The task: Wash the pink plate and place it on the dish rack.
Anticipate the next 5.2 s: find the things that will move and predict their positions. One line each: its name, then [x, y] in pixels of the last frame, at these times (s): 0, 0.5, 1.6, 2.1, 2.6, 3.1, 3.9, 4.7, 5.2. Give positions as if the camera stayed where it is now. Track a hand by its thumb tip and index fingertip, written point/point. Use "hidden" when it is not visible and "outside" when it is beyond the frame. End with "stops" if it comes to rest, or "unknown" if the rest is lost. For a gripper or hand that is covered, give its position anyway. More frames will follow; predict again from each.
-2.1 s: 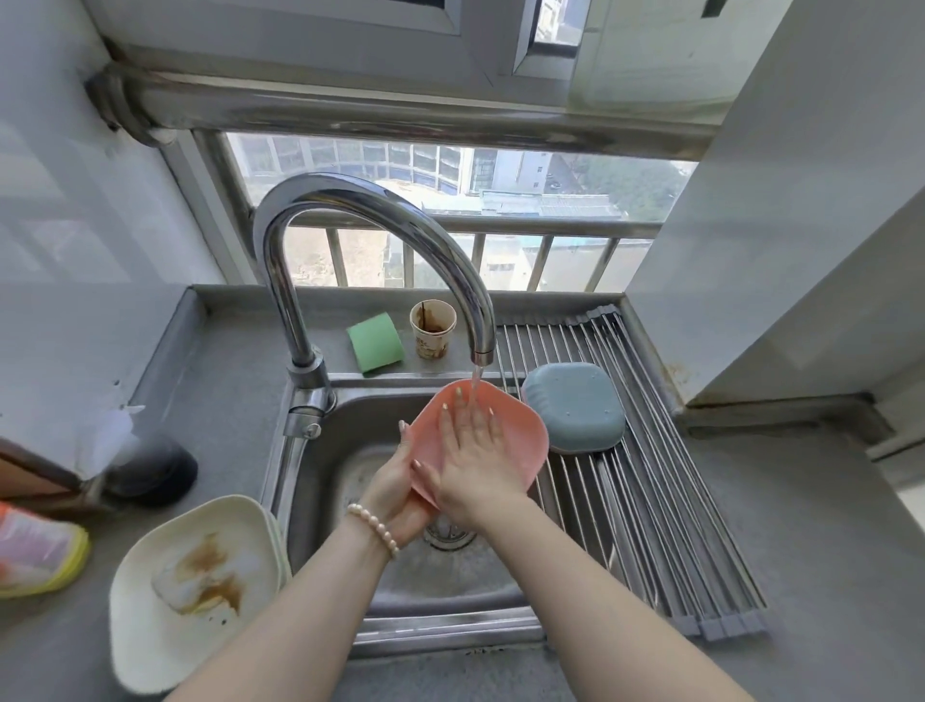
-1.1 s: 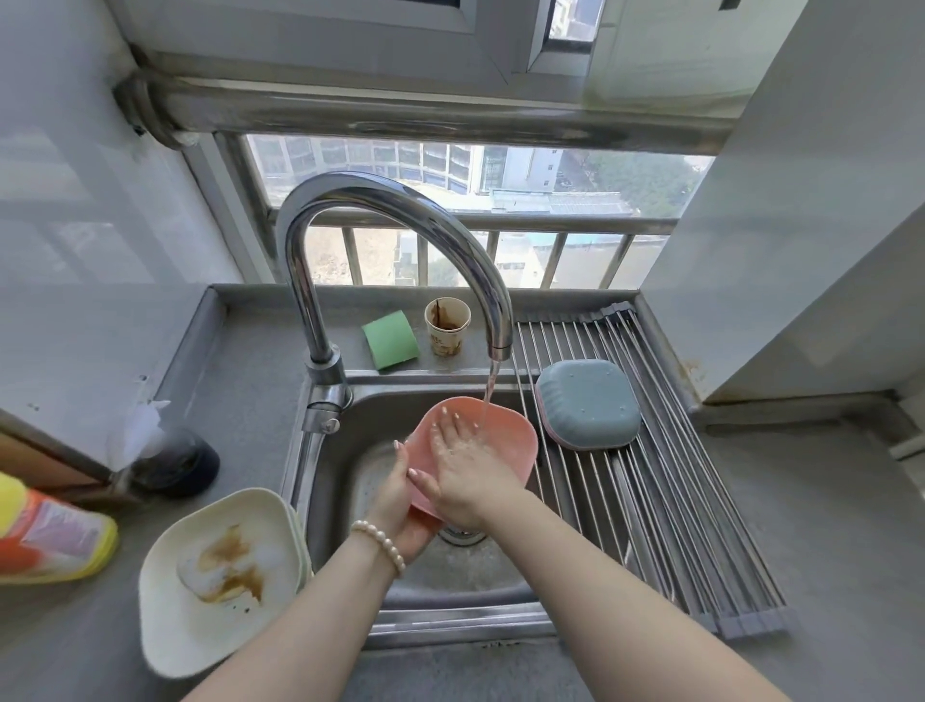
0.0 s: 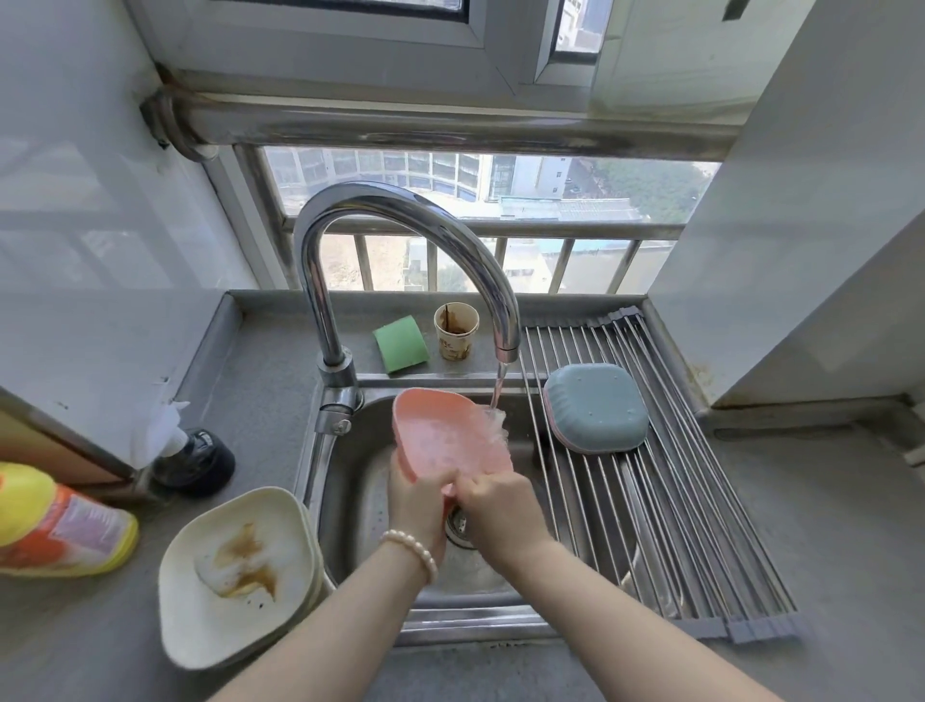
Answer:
pink square plate: [449, 439] [447, 460] [477, 459] [475, 462] [484, 464] [481, 458] [512, 462] [493, 450] [471, 433]
left hand: [452, 474]/[432, 442] [416, 455]/[428, 411] [441, 435]/[459, 472] [433, 404]/[480, 424] [467, 395]/[477, 420] [502, 401]/[491, 415] [540, 387]/[520, 374] [454, 397]/[462, 419] [433, 393]/[445, 407]
right hand: [477, 535]/[465, 514] [462, 517]/[468, 464] [485, 469]/[506, 451] [494, 398]/[503, 405] [479, 387]/[484, 407] [526, 382]/[516, 407] [555, 421]/[548, 430] [506, 376]/[521, 383] [436, 423]/[440, 375]

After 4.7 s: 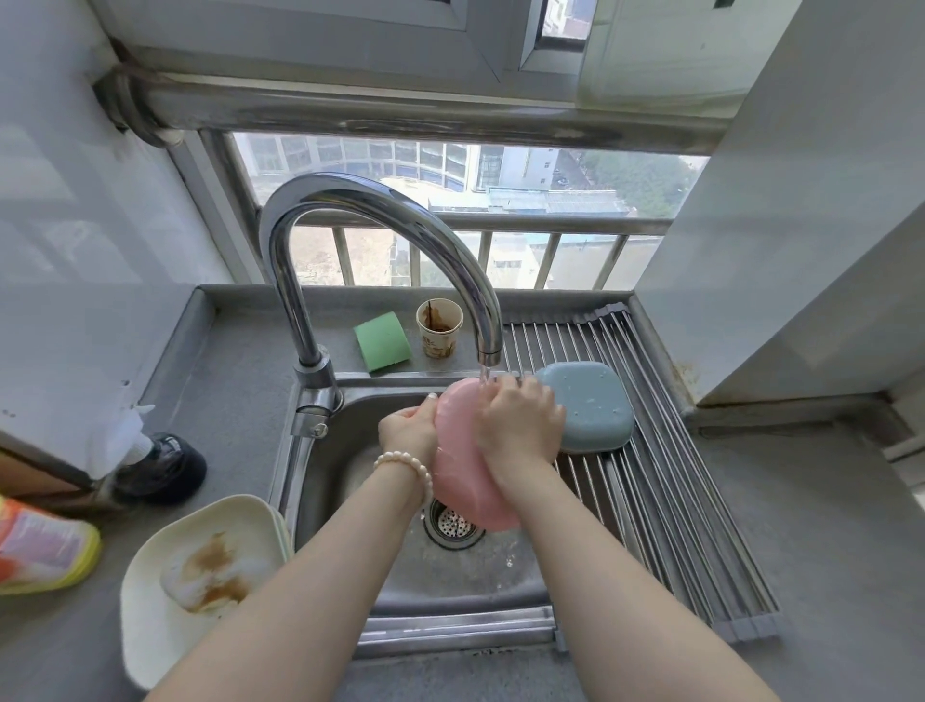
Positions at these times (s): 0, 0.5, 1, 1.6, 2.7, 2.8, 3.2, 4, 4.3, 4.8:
pink square plate: [476, 453] [453, 437] [478, 458] [489, 455] [453, 428] [459, 432] [464, 442] [486, 424] [469, 420] [429, 440]
left hand: [436, 398]/[443, 422] [414, 394]/[426, 409] [454, 375]/[454, 399] [474, 407]/[451, 386] [384, 385]/[410, 413] [388, 388]/[413, 417] [425, 411]/[457, 462] [416, 397]/[476, 404] [402, 381]/[448, 399] [380, 380]/[395, 416]
right hand: [490, 377]/[505, 384] [415, 429]/[420, 377] [484, 386]/[502, 411] [525, 404]/[521, 433] [499, 393]/[493, 398] [505, 398]/[484, 413] [461, 452]/[465, 462] [431, 424]/[466, 373] [406, 462]/[402, 397] [483, 524]/[471, 482]

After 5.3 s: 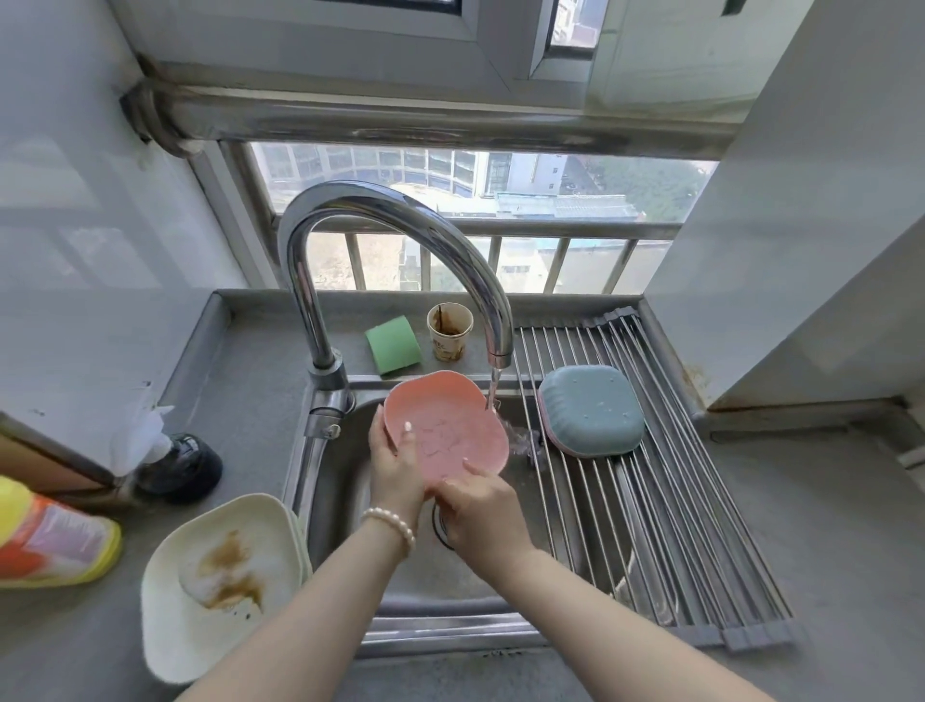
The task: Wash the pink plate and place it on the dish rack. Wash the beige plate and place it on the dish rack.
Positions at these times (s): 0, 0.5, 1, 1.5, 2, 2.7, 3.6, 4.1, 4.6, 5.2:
pink square plate: [445, 428] [460, 432] [440, 448] [453, 447] [467, 450] [539, 516] [595, 403] stops
beige square plate: [223, 583] [223, 583] [223, 583] [223, 583] [223, 583] [223, 583] [223, 583] [223, 583] [240, 580] [242, 573]
left hand: [408, 425]/[397, 407] [449, 459]/[419, 420] [395, 426]/[394, 397] [416, 446]/[430, 441] [420, 441]/[416, 416] [511, 517]/[496, 549] [584, 422]/[571, 420] [474, 512]/[478, 513] [241, 504]/[272, 486] [188, 555]/[184, 523]
right hand: [447, 495]/[433, 501] [463, 493]/[457, 492] [464, 492]/[459, 475] [490, 417]/[502, 382] [508, 443]/[511, 427] [571, 458]/[573, 519] [614, 394]/[626, 371] [536, 461]/[549, 461] [265, 562]/[316, 553] [298, 571]/[302, 587]

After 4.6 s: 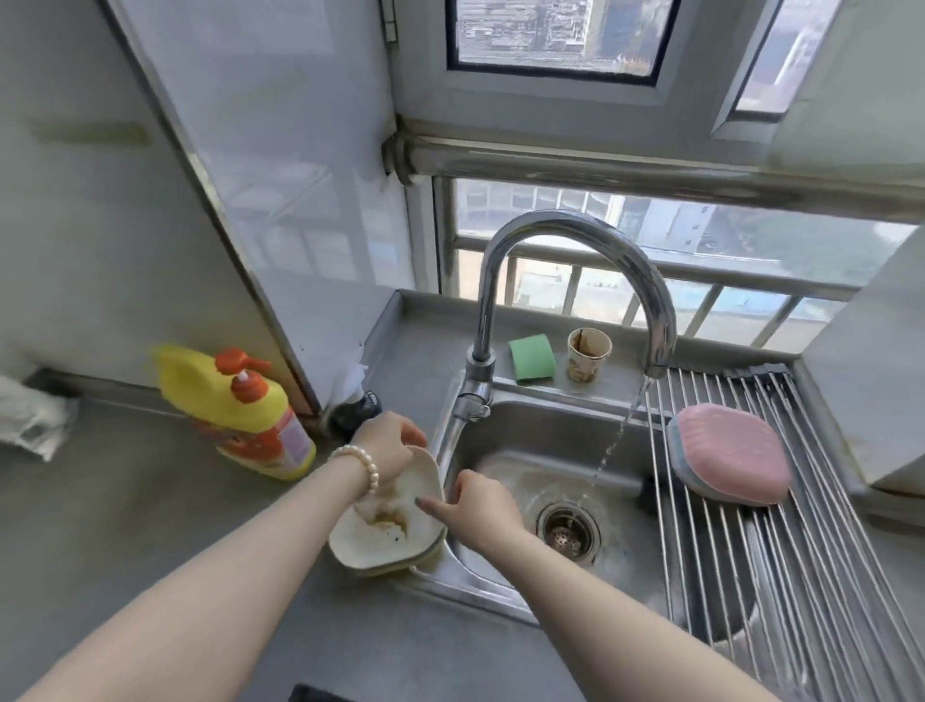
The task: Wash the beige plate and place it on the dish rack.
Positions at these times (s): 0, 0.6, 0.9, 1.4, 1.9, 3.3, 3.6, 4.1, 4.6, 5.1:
beige square plate: [387, 512] [385, 511] [385, 492] [493, 494] [532, 503] [554, 492] [528, 483] [513, 482] [498, 477] [498, 472]
left hand: [406, 449]/[427, 443] [355, 482]/[353, 458] [369, 450]/[365, 436] [444, 450]/[455, 453] [482, 448]/[498, 457] [489, 442]/[499, 437] [476, 418]/[485, 431] [465, 406]/[476, 432] [454, 413]/[460, 445] [460, 473]/[457, 444]
right hand: [418, 497]/[453, 504] [438, 514]/[439, 528] [442, 509]/[442, 516] [539, 508]/[543, 503] [474, 553]/[475, 486] [487, 498]/[516, 442] [517, 560]/[513, 484] [509, 594]/[485, 529] [552, 539]/[539, 520] [489, 519]/[487, 540]

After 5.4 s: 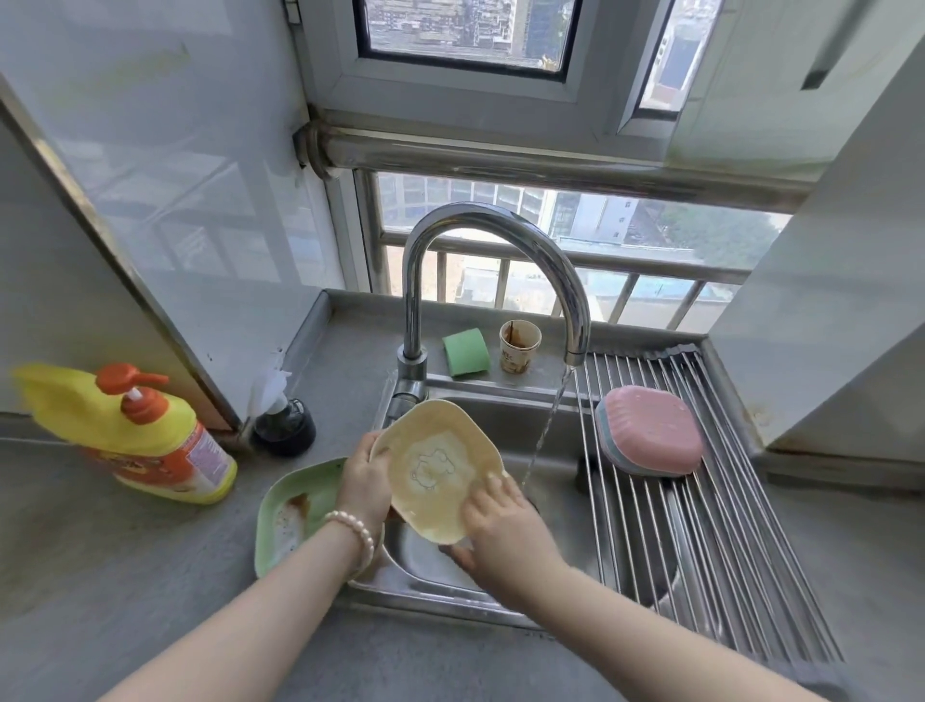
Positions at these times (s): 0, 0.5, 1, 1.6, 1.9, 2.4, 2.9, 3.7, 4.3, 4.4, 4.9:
beige square plate: [437, 470] [449, 461] [440, 464] [451, 457] [486, 470] [462, 480] [468, 455] [447, 465] [459, 482] [454, 481] [435, 456]
left hand: [386, 451]/[405, 440] [439, 487]/[430, 458] [397, 451]/[406, 437] [405, 442]/[413, 410] [437, 434]/[461, 432] [421, 469]/[443, 467] [411, 417]/[460, 433] [382, 432]/[428, 436] [414, 420]/[427, 454] [413, 419]/[431, 444] [382, 442]/[389, 447]
right hand: [445, 540]/[470, 527] [493, 540]/[483, 532] [449, 526]/[492, 491] [455, 515]/[460, 499] [417, 476]/[433, 426] [481, 497]/[501, 508] [483, 366]/[478, 389] [456, 467]/[457, 420] [468, 395]/[472, 433] [448, 403]/[452, 433] [500, 408]/[482, 441]

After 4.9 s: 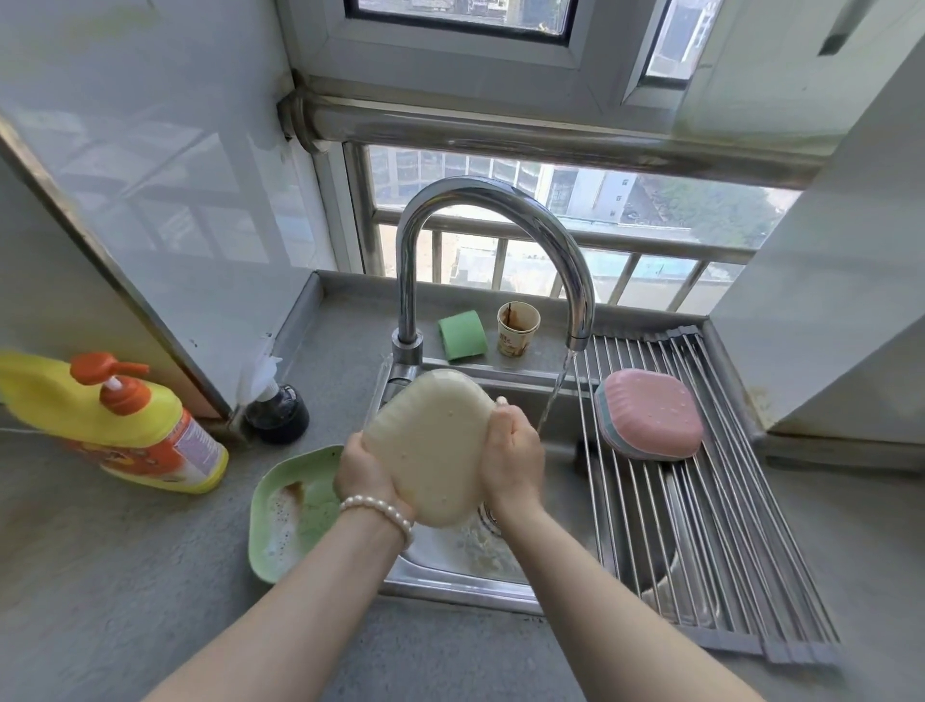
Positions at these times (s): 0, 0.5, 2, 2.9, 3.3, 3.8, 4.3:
beige square plate: [432, 446] [450, 477] [486, 478] [540, 410] [529, 420] [538, 420] [499, 417]
left hand: [377, 431]/[384, 437] [378, 392]/[405, 430] [447, 453]/[471, 494] [487, 395]/[510, 400] [475, 406]/[499, 412] [478, 409]/[503, 406] [459, 387]/[475, 404]
right hand: [499, 396]/[481, 430] [481, 387]/[495, 424] [501, 477]/[505, 472] [498, 468]/[494, 427] [474, 458]/[475, 416] [468, 409]/[495, 377] [503, 491]/[489, 463]

